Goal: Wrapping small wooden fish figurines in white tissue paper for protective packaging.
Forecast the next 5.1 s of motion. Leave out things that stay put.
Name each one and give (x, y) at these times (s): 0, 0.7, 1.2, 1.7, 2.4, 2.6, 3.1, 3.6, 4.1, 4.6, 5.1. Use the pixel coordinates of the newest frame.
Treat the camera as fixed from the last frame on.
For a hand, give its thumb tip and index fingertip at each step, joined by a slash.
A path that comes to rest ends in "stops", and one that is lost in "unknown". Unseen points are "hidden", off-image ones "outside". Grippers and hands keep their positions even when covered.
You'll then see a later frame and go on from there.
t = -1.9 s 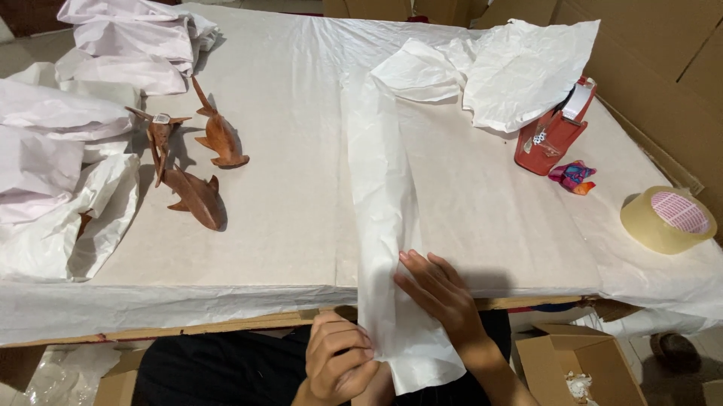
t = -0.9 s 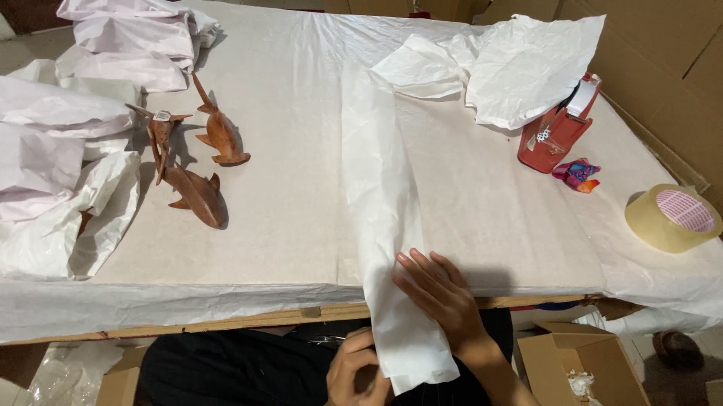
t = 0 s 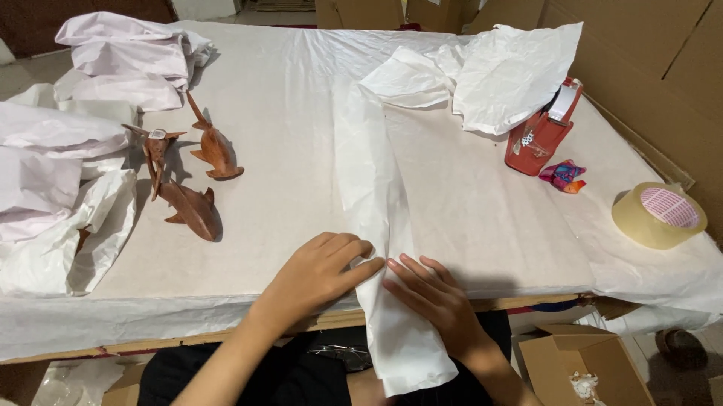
white tissue paper package: (384, 235) (376, 235) (374, 235) (372, 230) (369, 209) (368, 191) (360, 179) stops
left hand: (355, 254)/(377, 259) (371, 267)/(379, 268) (345, 276)/(377, 267) (359, 271)/(365, 267) (364, 283)/(357, 277) (370, 267)/(357, 261) (357, 233)/(349, 246) (349, 218)/(345, 241) (342, 218)/(339, 242) (345, 213)/(343, 231) (345, 203)/(344, 214)
right hand: (400, 298)/(387, 281) (391, 295)/(381, 280) (397, 293)/(386, 273) (394, 285)/(378, 269) (394, 298)/(387, 274) (404, 252)/(401, 254) (389, 227)/(398, 224) (391, 228)/(381, 204) (400, 226)/(388, 199) (400, 224)/(386, 202) (365, 256)/(342, 230)

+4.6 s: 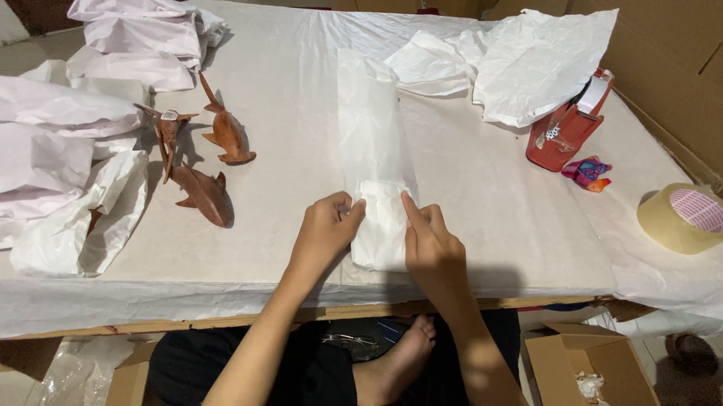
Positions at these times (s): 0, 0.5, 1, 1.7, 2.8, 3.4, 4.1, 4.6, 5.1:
white tissue paper package: (377, 166) (377, 165) (378, 163) (377, 172) (389, 162) (394, 150) (397, 147) (415, 161) (418, 167)
left hand: (358, 203)/(355, 222) (359, 194)/(357, 204) (381, 252)/(373, 228) (377, 253)/(372, 237) (409, 196)/(370, 158) (415, 206)/(369, 151) (413, 206)/(376, 151) (418, 222)/(389, 166) (415, 226)/(390, 174)
right hand: (415, 218)/(402, 194) (378, 249)/(355, 222) (386, 241)/(372, 201) (336, 136)/(339, 137) (402, 122)/(392, 129) (416, 106)/(384, 112) (451, 95)/(379, 103) (459, 92)/(398, 97) (451, 83)/(427, 87)

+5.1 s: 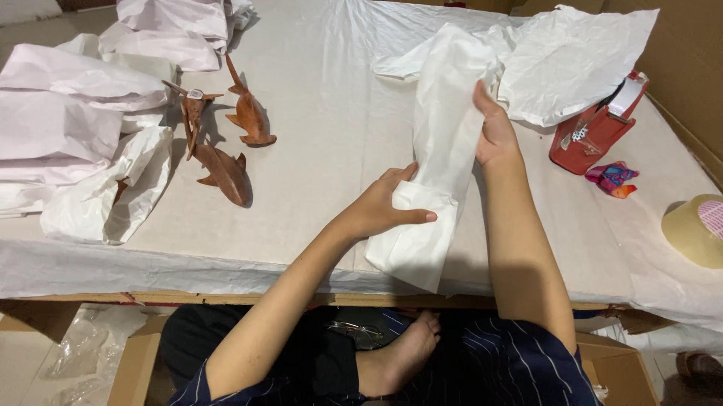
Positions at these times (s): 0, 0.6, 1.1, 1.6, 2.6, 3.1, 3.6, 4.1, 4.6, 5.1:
white tissue paper package: (438, 161) (414, 153) (415, 147) (415, 144) (410, 149) (417, 145) (420, 145) (424, 145) stops
left hand: (433, 219)/(409, 166) (435, 196)/(380, 119) (429, 194)/(398, 127) (427, 199)/(397, 140) (425, 195)/(380, 141) (429, 198)/(396, 137) (427, 199)/(390, 140) (428, 200)/(396, 151) (433, 205)/(411, 152) (426, 204)/(402, 154)
right hand: (478, 78)/(453, 81) (417, 135)/(414, 123) (425, 113)/(420, 119) (448, 91)/(411, 111) (409, 133)/(411, 129) (413, 127)/(414, 122) (424, 114)/(420, 113) (429, 114)/(424, 106) (429, 106)/(399, 114) (449, 99)/(418, 99)

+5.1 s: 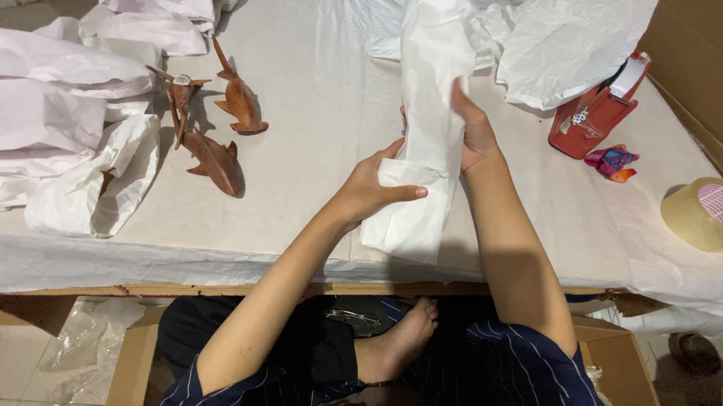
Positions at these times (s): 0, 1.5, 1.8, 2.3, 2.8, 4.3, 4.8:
white tissue paper package: (428, 135) (446, 157) (450, 158) (457, 158) (452, 157) (424, 132) (426, 132)
left hand: (426, 195)/(400, 142) (425, 200)/(416, 158) (426, 203)/(423, 163) (433, 195)/(420, 151) (418, 189)/(409, 161) (408, 169)/(391, 120) (415, 173)/(404, 123)
right hand: (449, 84)/(417, 83) (486, 71)/(502, 67) (492, 67)/(513, 76) (534, 49)/(516, 48) (521, 67)/(542, 72) (439, 88)/(436, 84) (436, 87)/(434, 86)

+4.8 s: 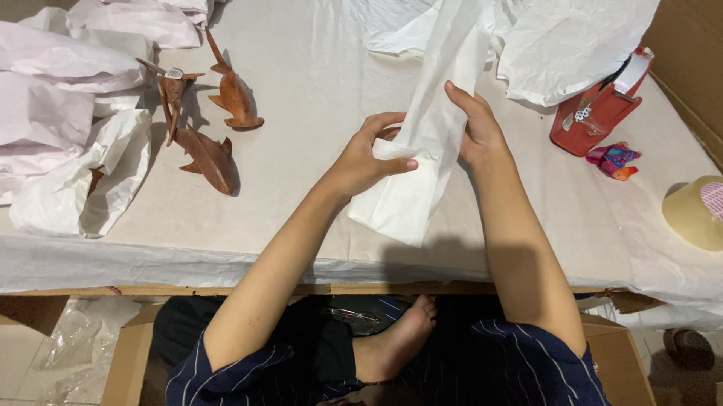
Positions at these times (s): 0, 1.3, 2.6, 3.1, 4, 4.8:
white tissue paper package: (429, 127) (438, 129) (441, 137) (435, 137) (419, 167) (402, 172)
left hand: (419, 170)/(407, 118) (417, 167)/(414, 123) (424, 168)/(426, 142) (423, 169)/(422, 111) (421, 179)/(414, 120) (422, 165)/(392, 122)
right hand: (440, 80)/(437, 79) (464, 78)/(426, 73) (447, 98)/(449, 77) (429, 109)/(449, 69) (433, 95)/(449, 117) (411, 140)/(403, 124)

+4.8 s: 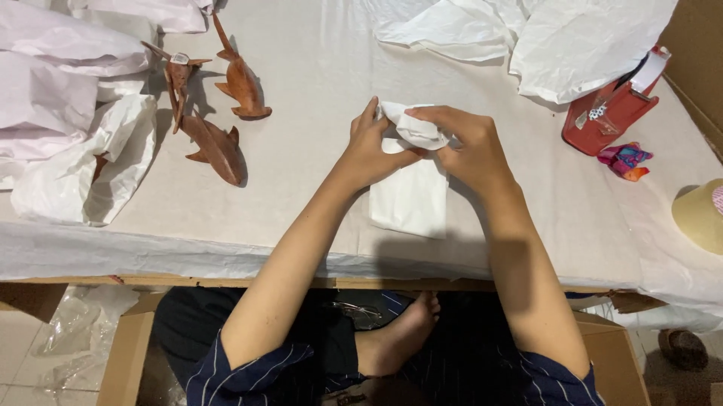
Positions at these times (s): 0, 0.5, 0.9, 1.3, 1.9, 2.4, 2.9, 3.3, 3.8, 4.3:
white tissue paper package: (410, 167) (410, 165) (411, 162) (412, 161) (411, 164) (405, 162) (407, 146) stops
left hand: (431, 161)/(400, 115) (415, 154)/(412, 113) (406, 156)/(413, 129) (405, 153)/(403, 106) (400, 151)/(392, 120) (400, 139)/(390, 124) (395, 130)/(380, 115) (408, 137)/(411, 122) (403, 143)/(411, 122) (402, 143)/(410, 124)
right hand: (420, 135)/(413, 117) (430, 151)/(409, 137) (430, 149)/(420, 138) (432, 148)/(426, 137) (423, 157)/(419, 146) (414, 163)/(400, 158) (424, 161)/(413, 154) (433, 164)/(415, 156) (646, 104)/(658, 91) (646, 83)/(635, 91)

